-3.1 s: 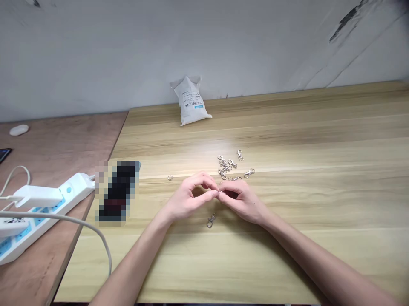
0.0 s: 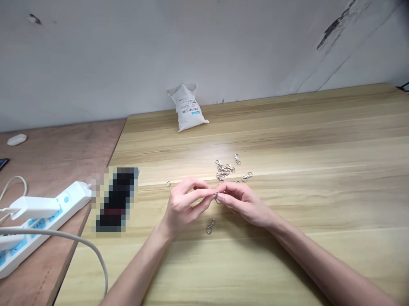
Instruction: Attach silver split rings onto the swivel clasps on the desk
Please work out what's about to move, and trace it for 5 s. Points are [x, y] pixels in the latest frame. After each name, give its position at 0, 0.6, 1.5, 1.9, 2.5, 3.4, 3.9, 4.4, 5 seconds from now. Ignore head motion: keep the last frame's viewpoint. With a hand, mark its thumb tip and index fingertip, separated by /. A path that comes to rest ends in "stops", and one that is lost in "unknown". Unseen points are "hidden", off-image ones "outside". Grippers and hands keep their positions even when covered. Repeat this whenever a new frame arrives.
silver swivel clasp: [217, 196] [218, 193] [217, 196] [211, 192] [213, 195] [211, 198] [206, 202] stops
silver swivel clasp: [210, 227] [210, 227] [210, 227] [210, 227] [210, 227] [210, 227] [210, 227] [211, 220] [212, 206]
silver split ring: hidden hidden [214, 202] [213, 199] [211, 194] [187, 183] hidden hidden hidden
left hand: [211, 195]/[219, 193] [212, 196]/[219, 194] [212, 196]/[213, 199] [206, 191]/[209, 193] [207, 192]/[212, 194] [185, 185]/[186, 188] [178, 185]/[179, 188] [185, 188]/[186, 189] [209, 204]/[207, 204]
right hand: [218, 197]/[213, 201] [220, 193]/[225, 205] [218, 198]/[226, 208] [215, 198]/[216, 201] [216, 198]/[220, 207] [217, 198]/[214, 203] [216, 223]/[212, 219] [220, 215]/[221, 223] [219, 203]/[223, 209]

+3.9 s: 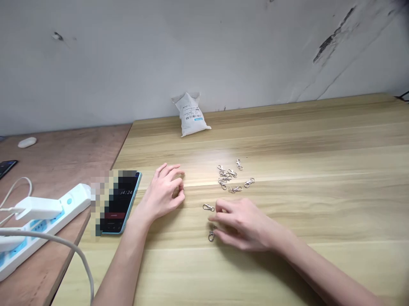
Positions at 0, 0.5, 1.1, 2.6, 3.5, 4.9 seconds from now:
silver swivel clasp: [208, 207] [208, 207] [209, 206] [214, 200] [208, 189] [197, 187]
silver swivel clasp: [212, 235] [213, 226] [214, 211] [217, 204] stops
left hand: [180, 189]/[181, 192] [188, 192]/[188, 193] [211, 208]/[209, 209] [213, 199]/[214, 203] [203, 189]/[203, 192] [196, 184]/[197, 188]
right hand: [218, 228]/[214, 224] [223, 221]/[223, 229] [221, 208]/[225, 215] [222, 204]/[223, 207] [226, 192]/[220, 193] [222, 207]/[220, 202]

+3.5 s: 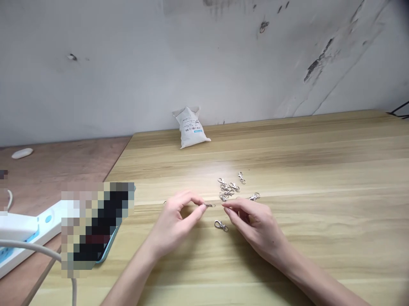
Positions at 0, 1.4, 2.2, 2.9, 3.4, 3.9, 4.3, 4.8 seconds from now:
silver swivel clasp: [208, 206] [196, 203] hidden hidden hidden hidden hidden hidden
silver swivel clasp: [221, 225] [220, 226] [225, 244] stops
silver swivel clasp: hidden hidden [234, 206] [223, 215] [223, 216] [223, 216] [227, 224] [233, 230]
left hand: [202, 205]/[203, 209] [195, 200]/[196, 205] [221, 226]/[223, 228] [220, 218]/[223, 217] [222, 218]/[222, 224] [220, 217]/[220, 225] [222, 227]/[234, 227] [227, 233]/[235, 237]
right hand: [229, 210]/[223, 211] [225, 229]/[222, 223] [239, 205]/[235, 206] [227, 212]/[226, 219] [227, 216]/[224, 218] [226, 214]/[226, 222] [228, 227]/[235, 239] [231, 225]/[238, 236]

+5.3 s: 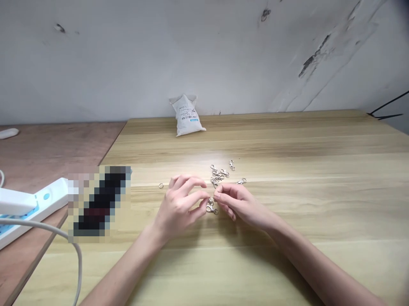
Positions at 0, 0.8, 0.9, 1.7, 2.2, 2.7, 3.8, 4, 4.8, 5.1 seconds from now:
silver swivel clasp: hidden hidden hidden [216, 183] [211, 187] [206, 190] [206, 194] [204, 193] [205, 201] [207, 202]
left hand: [207, 197]/[211, 200] [204, 196]/[209, 198] [203, 195]/[207, 198] [173, 184]/[174, 187] [189, 190]/[192, 191] [204, 191]/[205, 192] [202, 191]/[204, 195] [200, 190]/[202, 191] [199, 190]/[203, 193] [201, 191]/[204, 196]
right hand: [214, 195]/[217, 205] [214, 199]/[212, 203] [218, 195]/[214, 198] [223, 188]/[220, 185] [216, 184]/[214, 186] [210, 191]/[210, 192] [210, 196]/[207, 196] [211, 200]/[209, 194] [212, 196]/[208, 187] [213, 193]/[212, 194]

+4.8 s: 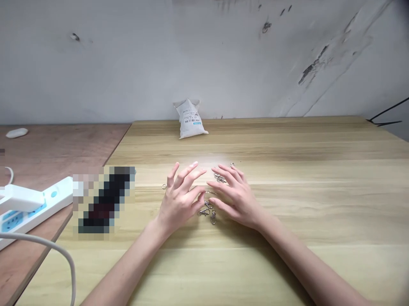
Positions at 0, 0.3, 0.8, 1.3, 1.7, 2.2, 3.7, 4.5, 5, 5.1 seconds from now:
silver split ring: hidden hidden hidden hidden [207, 194] [182, 187] hidden hidden hidden hidden
left hand: [202, 191]/[205, 194] [203, 193]/[206, 197] [205, 198]/[205, 204] [206, 199]/[210, 203] [202, 193]/[204, 198] [177, 184]/[177, 187] [206, 194]/[213, 193] [204, 196]/[206, 198] stops
right hand: [214, 197]/[210, 189] [215, 194]/[214, 195] [217, 205]/[216, 206] [213, 203]/[212, 203] [216, 196]/[210, 196] [218, 196]/[217, 195] [215, 194]/[213, 197] [212, 197]/[213, 202] [212, 198]/[210, 201] [213, 198]/[209, 201]

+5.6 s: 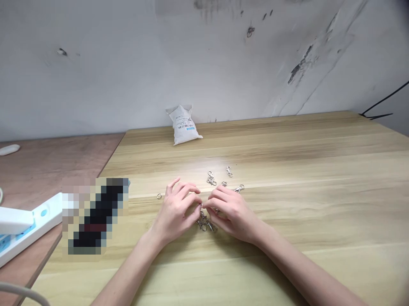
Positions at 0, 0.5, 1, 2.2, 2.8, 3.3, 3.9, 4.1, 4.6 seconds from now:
left hand: [198, 204]/[200, 206] [199, 206]/[201, 209] [200, 209]/[202, 212] [201, 205]/[204, 207] [203, 207]/[205, 209] [205, 209]/[206, 212] stops
right hand: [209, 208]/[204, 210] [208, 209]/[204, 211] [209, 210]/[207, 214] [209, 208]/[206, 209] [209, 207]/[213, 215] stops

